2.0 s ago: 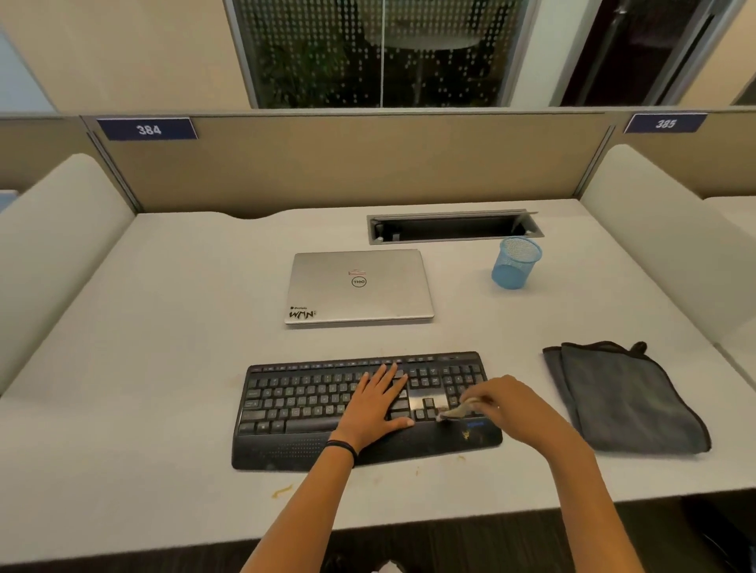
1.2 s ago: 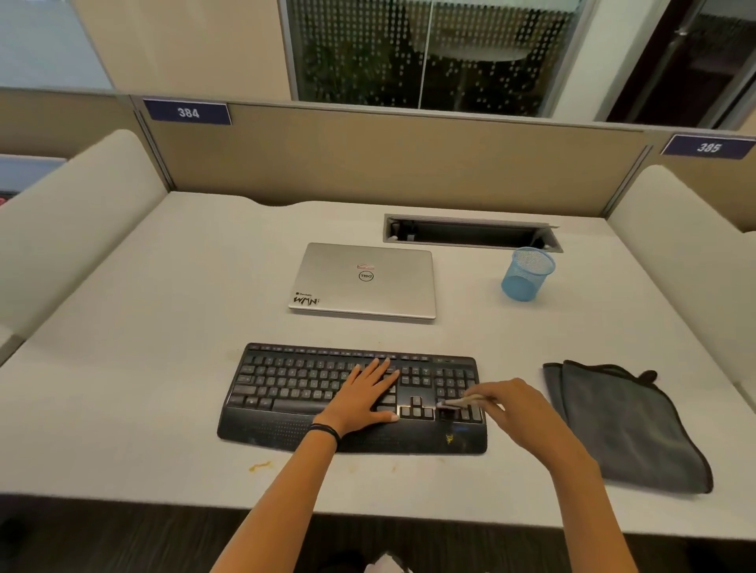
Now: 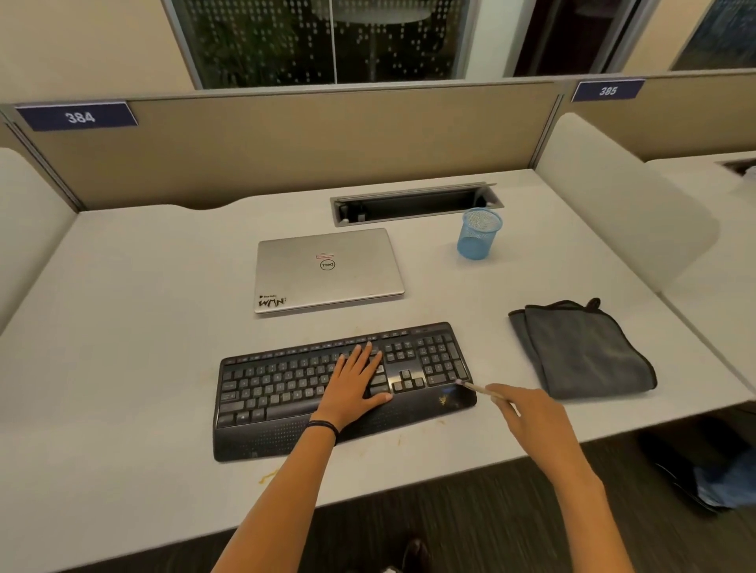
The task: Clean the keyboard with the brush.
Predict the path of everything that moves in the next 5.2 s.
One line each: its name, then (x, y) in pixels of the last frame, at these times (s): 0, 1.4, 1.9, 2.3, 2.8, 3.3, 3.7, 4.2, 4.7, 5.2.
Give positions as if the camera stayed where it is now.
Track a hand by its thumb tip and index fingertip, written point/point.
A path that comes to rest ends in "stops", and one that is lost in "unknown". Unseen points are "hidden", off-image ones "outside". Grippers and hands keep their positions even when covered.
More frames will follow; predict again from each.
small wooden brush with pink bristles: (484, 392) (474, 392) (458, 403) (460, 400) (466, 393) (426, 413) (431, 405) (416, 400) (350, 447) (402, 417)
left hand: (395, 394)/(380, 348) (395, 393)/(381, 348) (395, 394)/(380, 349) (395, 394)/(381, 349) (395, 395)/(380, 349) (390, 393)/(377, 348) (350, 409)/(337, 351) (339, 413)/(326, 361) (332, 406)/(322, 363) (333, 406)/(323, 363)
right hand: (492, 397)/(484, 384) (475, 389)/(467, 384) (464, 391)/(451, 389) (462, 390)/(451, 385) (464, 385)/(456, 379) (427, 402)/(418, 413) (429, 395)/(425, 398) (414, 393)/(410, 397) (350, 440)/(333, 428) (397, 409)/(387, 396)

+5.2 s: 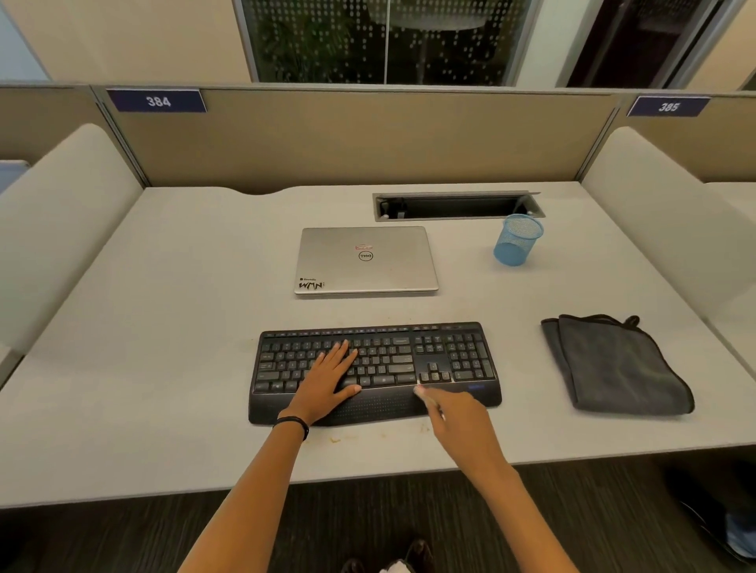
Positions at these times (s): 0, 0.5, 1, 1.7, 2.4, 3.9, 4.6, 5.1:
small wooden brush with pink bristles: (430, 402) (406, 400) (360, 427) (332, 430) (394, 394) (419, 425) (470, 352) (517, 316)
left hand: (364, 385)/(356, 346) (368, 389)/(356, 345) (341, 387)/(334, 347) (337, 388)/(335, 349) (336, 389)/(333, 348) (338, 384)/(330, 346) (380, 383)/(377, 341) (430, 369)/(428, 328)
right hand: (427, 393)/(417, 381) (404, 395)/(393, 379) (362, 422)/(348, 412) (343, 428)/(329, 419) (407, 405)/(383, 380) (422, 435)/(412, 406) (482, 351)/(476, 341) (522, 340)/(520, 326)

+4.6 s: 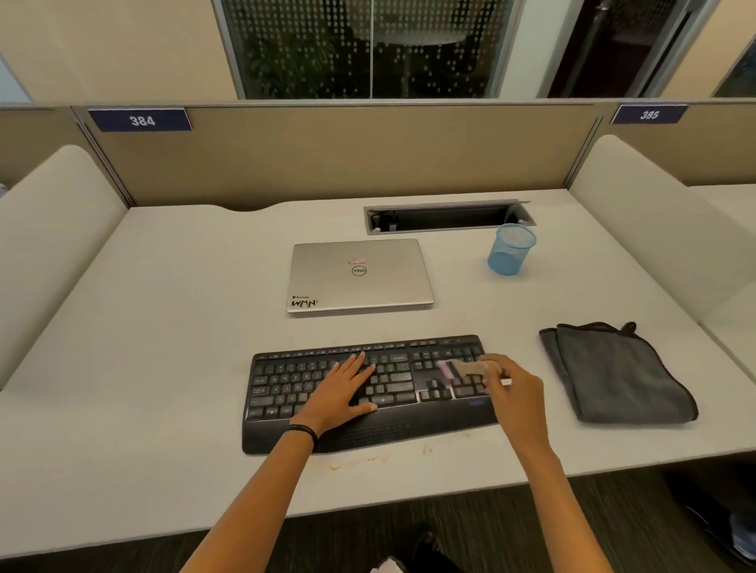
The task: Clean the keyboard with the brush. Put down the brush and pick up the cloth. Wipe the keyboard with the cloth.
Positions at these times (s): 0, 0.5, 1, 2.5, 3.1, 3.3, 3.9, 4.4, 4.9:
small wooden brush with pink bristles: (472, 369) (515, 330) (506, 328) (508, 343) stops
dark grey cloth: (617, 375) (617, 375) (617, 375) (649, 361) (554, 293) (513, 273) (455, 296) (471, 306) (451, 351)
left hand: (381, 404)/(375, 359) (431, 386)/(426, 342) (437, 380)/(435, 338) (560, 332)/(583, 307) (514, 255)/(513, 243) (470, 240)/(470, 227) (413, 259)/(405, 246) (377, 302)/(380, 288) (259, 361)/(260, 341)
right hand: (485, 366)/(478, 357) (523, 351)/(519, 337) (516, 358)/(514, 336) (605, 336)/(593, 320) (562, 259)/(547, 252) (590, 249)/(536, 248) (480, 281)/(485, 287) (497, 282)/(497, 300) (432, 334)/(428, 337)

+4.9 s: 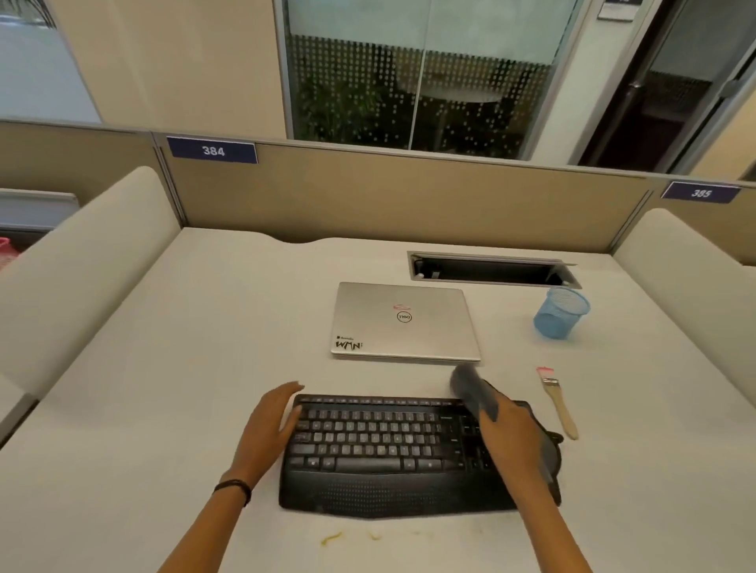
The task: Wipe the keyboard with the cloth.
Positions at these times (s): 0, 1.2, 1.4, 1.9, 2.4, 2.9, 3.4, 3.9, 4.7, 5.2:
dark grey cloth: (510, 423) (448, 416) (505, 424) (395, 419) (403, 415) (355, 425) (336, 424) (382, 433) (431, 479) (347, 484)
left hand: (301, 405)/(304, 384) (284, 445)/(288, 413) (285, 445)/(287, 412) (285, 445)/(287, 412) (286, 444)/(289, 411) (280, 441)/(283, 411) (278, 441)/(278, 408) (278, 441)/(283, 412) (286, 450)/(286, 414) (288, 457)/(287, 420)
right hand: (489, 401)/(484, 403) (448, 446)/(421, 400) (490, 446)/(480, 398) (383, 445)/(363, 399) (394, 441)/(373, 397) (375, 458)/(329, 434) (342, 461)/(302, 427) (373, 465)/(349, 418) (437, 531)/(393, 485) (355, 531)/(314, 498)

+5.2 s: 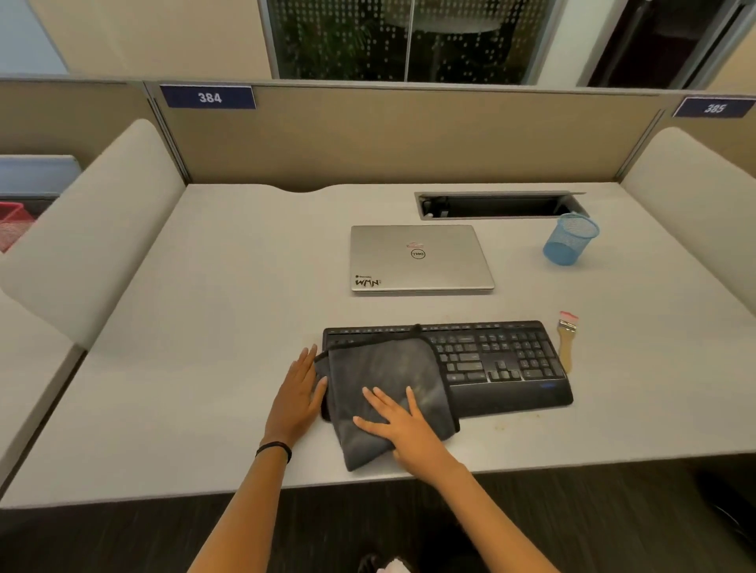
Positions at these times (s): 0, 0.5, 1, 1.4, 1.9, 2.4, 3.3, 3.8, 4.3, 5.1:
dark grey cloth: (385, 396) (523, 375) (485, 367) (387, 378) (519, 348) (429, 340) (522, 352) (451, 372) (434, 383) (462, 368)
right hand: (394, 434)/(356, 409) (521, 419)/(494, 369) (467, 398)/(451, 358) (396, 421)/(362, 389) (517, 379)/(503, 335) (422, 361)/(401, 333) (521, 392)/(493, 350) (452, 412)/(423, 368) (457, 417)/(414, 398) (454, 402)/(433, 359)

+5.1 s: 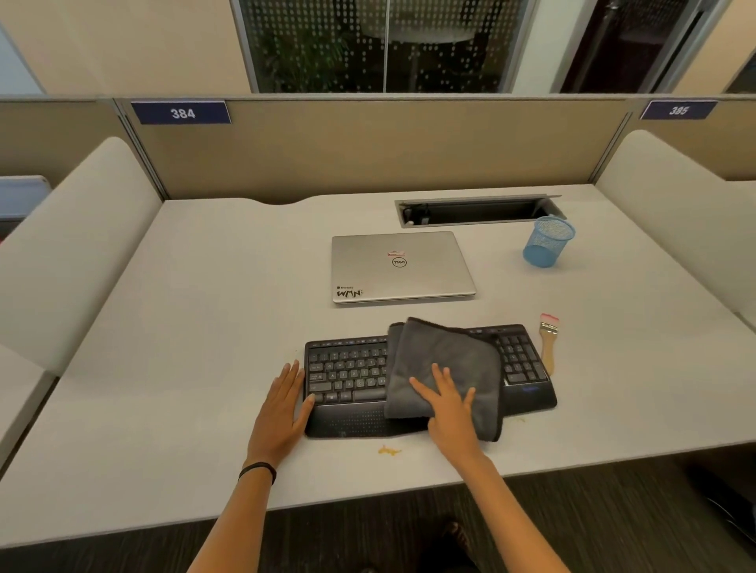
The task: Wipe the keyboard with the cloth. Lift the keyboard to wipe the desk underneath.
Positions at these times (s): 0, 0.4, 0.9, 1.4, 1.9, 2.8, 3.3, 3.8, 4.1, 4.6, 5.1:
dark grey cloth: (444, 376) (387, 388) (463, 350) (553, 315) (555, 318) (557, 310) (606, 317) (583, 319) (534, 292) (513, 322) (456, 334)
black keyboard with blue underside: (425, 380) (425, 380) (425, 380) (425, 380) (427, 375) (413, 338) (415, 329) (419, 299) (418, 290) (416, 286) (416, 282)
left hand: (315, 396)/(302, 364) (317, 397)/(302, 364) (398, 396)/(398, 359) (456, 425)/(466, 394) (442, 418)/(475, 410) (433, 380)/(456, 377) (426, 359)/(462, 351) (430, 300)/(435, 286) (421, 281)/(431, 266) (422, 273)/(429, 262) (388, 260)/(386, 256)
right hand: (438, 411)/(415, 369) (399, 427)/(367, 398) (494, 376)/(467, 340) (585, 327)/(568, 297) (591, 326)/(578, 306) (591, 320)/(581, 298) (635, 321)/(637, 291) (609, 322)/(608, 297) (537, 321)/(549, 294) (479, 340)/(493, 305) (422, 360)/(425, 325)

